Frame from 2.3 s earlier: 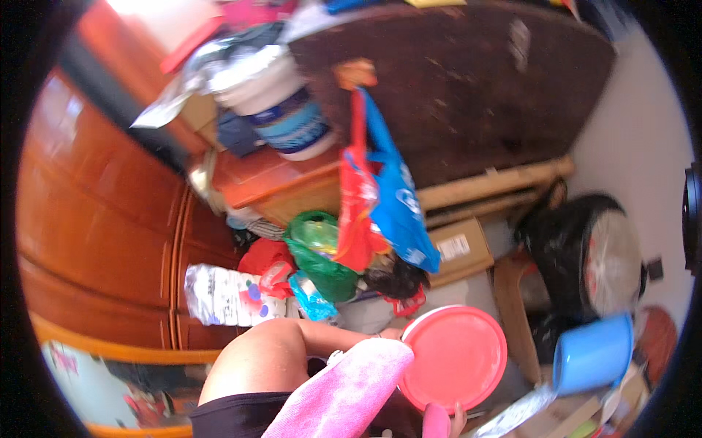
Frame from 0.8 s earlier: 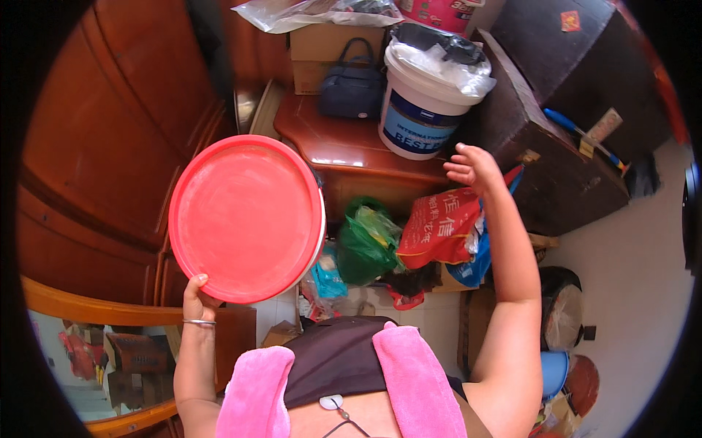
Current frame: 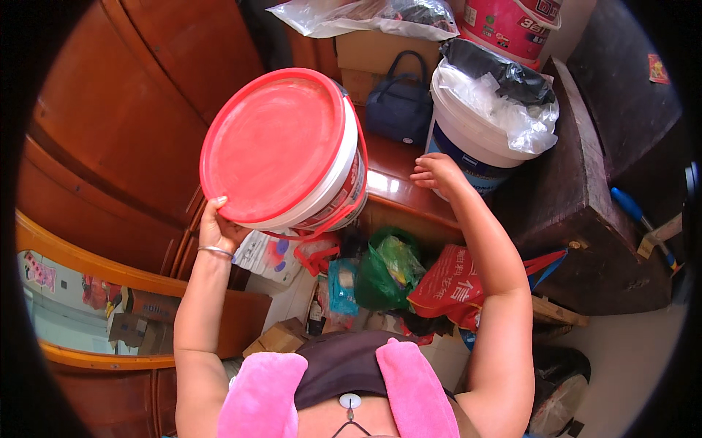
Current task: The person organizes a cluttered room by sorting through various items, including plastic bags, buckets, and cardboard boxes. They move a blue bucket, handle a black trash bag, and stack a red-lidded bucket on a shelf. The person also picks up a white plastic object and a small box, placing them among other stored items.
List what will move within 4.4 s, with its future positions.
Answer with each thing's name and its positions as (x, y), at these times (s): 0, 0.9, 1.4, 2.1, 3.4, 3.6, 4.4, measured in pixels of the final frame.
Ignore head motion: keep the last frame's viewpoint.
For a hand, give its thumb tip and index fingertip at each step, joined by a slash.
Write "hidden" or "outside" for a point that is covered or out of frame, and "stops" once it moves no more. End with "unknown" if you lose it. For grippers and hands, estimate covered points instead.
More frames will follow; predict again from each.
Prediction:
white bucket with red lid: (285, 155) (256, 113) (310, 102) (343, 93) (398, 165) stops
navy blue lunch bag: (398, 109) (392, 118) (380, 212) outside (488, 141) stops
left hand: (224, 196)/(238, 188) (222, 144)/(236, 147) (284, 86)/(296, 97) (312, 89)/(318, 103) (321, 275)/(319, 279) (359, 290)/(357, 288) outside
right hand: (418, 159)/(417, 162) (393, 134)/(395, 121) (428, 234)/(425, 207) outside (392, 413)/(402, 407) (394, 428)/(398, 426) outside

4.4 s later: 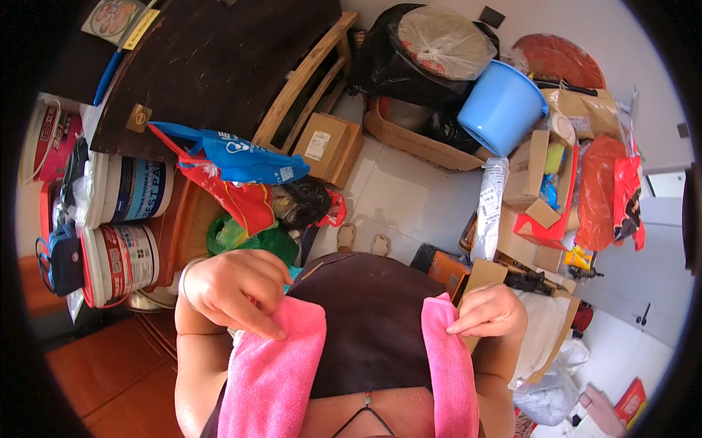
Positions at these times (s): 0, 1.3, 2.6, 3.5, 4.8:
long white plastic package: (489, 208) (489, 208) (489, 208) (478, 200) (471, 242)
left hand: (266, 337)/(281, 333) (389, 341)/(431, 335) (378, 200)/(380, 191) (464, 202)/(461, 204) (389, 245)/(411, 207)
right hand: (462, 337)/(456, 327) (401, 357)/(389, 337) (370, 341)/(373, 338) (374, 367)/(373, 364) (500, 256)/(499, 247)

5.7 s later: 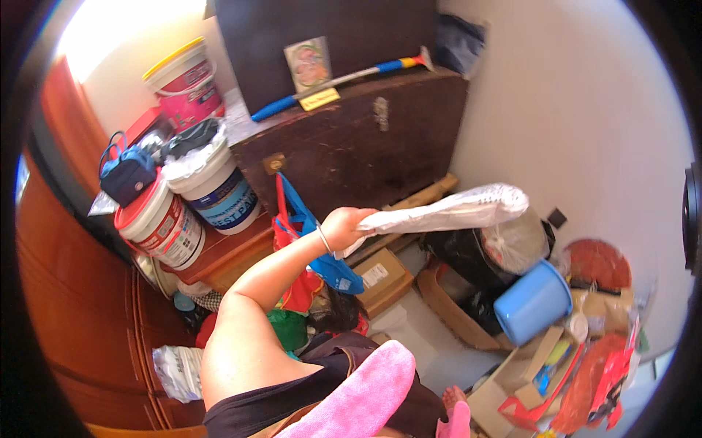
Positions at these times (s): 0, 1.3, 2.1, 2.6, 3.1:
long white plastic package: (439, 214) (230, 108) hidden hidden hidden
left hand: (374, 232)/(377, 216) (214, 94)/(224, 106) (432, 274)/(448, 274) (462, 385)/(478, 395) (431, 378)/(438, 390)
right hand: (458, 388)/(456, 386) (458, 357)/(454, 359) (413, 421)/(415, 420) outside (310, 413)/(308, 411)

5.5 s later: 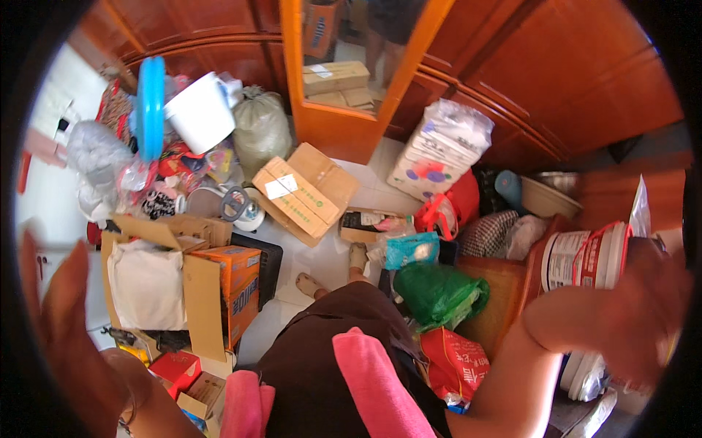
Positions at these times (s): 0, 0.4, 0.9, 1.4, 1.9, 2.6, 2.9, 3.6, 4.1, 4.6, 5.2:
green plastic bag: (441, 293) (441, 293) (441, 293) (442, 292) (418, 302) (460, 298) (461, 305) (455, 270) (448, 236) stops
turquoise plastic bag: (411, 250) (411, 250) (411, 250) (411, 250) (411, 250) (419, 254) (446, 262) (444, 250) stops

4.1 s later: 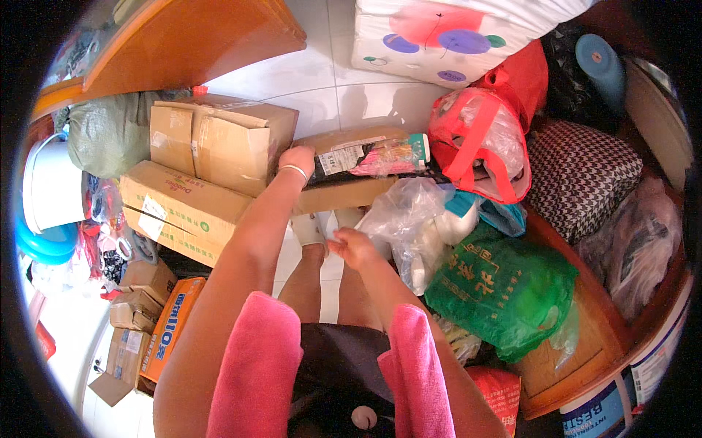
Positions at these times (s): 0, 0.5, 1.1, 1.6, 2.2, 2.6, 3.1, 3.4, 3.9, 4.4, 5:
narrow open cardboard box with packets: (356, 168) (353, 172) (337, 168) (318, 76) (312, 24) stops
red baby photo calendar: hidden hidden hidden (354, 194) (354, 194) (346, 190) (345, 204) (340, 217) (319, 271) outside hidden
long cardboard box with green print: (184, 214) (184, 214) (184, 214) (184, 214) (184, 214) (184, 214) (188, 213) (179, 198) (154, 206) stops
wide taped cardboard box: (223, 142) (223, 142) (223, 142) (223, 142) (223, 142) (223, 142) (214, 143) (208, 119) (197, 87) stops
left hand: (307, 155)/(308, 156) (308, 170)/(308, 172) (285, 205)/(286, 203) (285, 123)/(287, 124) (319, 92)/(305, 69) (170, 272)/(181, 269) (173, 225)/(186, 211) (194, 218)/(209, 201) (264, 251)/(275, 238) (292, 421)/(265, 404) outside
right hand: (338, 229)/(337, 226) (359, 193)/(363, 193) (361, 188)/(359, 188) (348, 70)/(351, 72) (370, 124)/(377, 117) (347, 185)/(366, 163) (357, 191)/(359, 177) (358, 193)/(359, 182) (387, 251)/(389, 225) (398, 408)/(395, 405) unknown

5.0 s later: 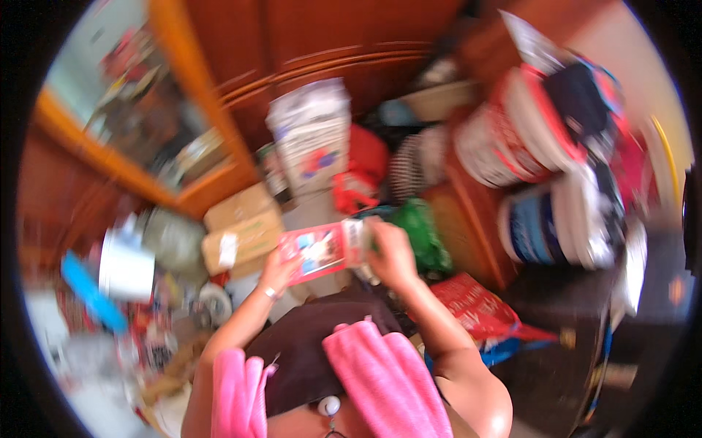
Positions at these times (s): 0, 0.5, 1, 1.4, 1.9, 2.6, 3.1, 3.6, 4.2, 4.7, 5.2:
red baby photo calendar: (324, 250) (579, 301) (625, 347) (626, 334) (626, 332) hidden hidden (621, 355) stops
left hand: (299, 256)/(298, 243) (379, 234)/(382, 203) (361, 253)/(367, 230) (337, 259)/(338, 237) (315, 267)/(312, 248) (273, 305)/(262, 295) (286, 361)/(284, 366) (375, 362)/(367, 362) (372, 366)/(374, 359) (363, 317)/(364, 308) (364, 307)/(365, 299)
right hand: (369, 249)/(371, 222) (544, 297)/(553, 287) (620, 353)/(626, 348) (610, 342)/(620, 340) (606, 351)/(613, 354) (397, 268)/(394, 246) (301, 243)/(289, 234) (243, 256)/(232, 256) (228, 329)/(223, 333) (205, 344)/(205, 350) (215, 345)/(217, 351)

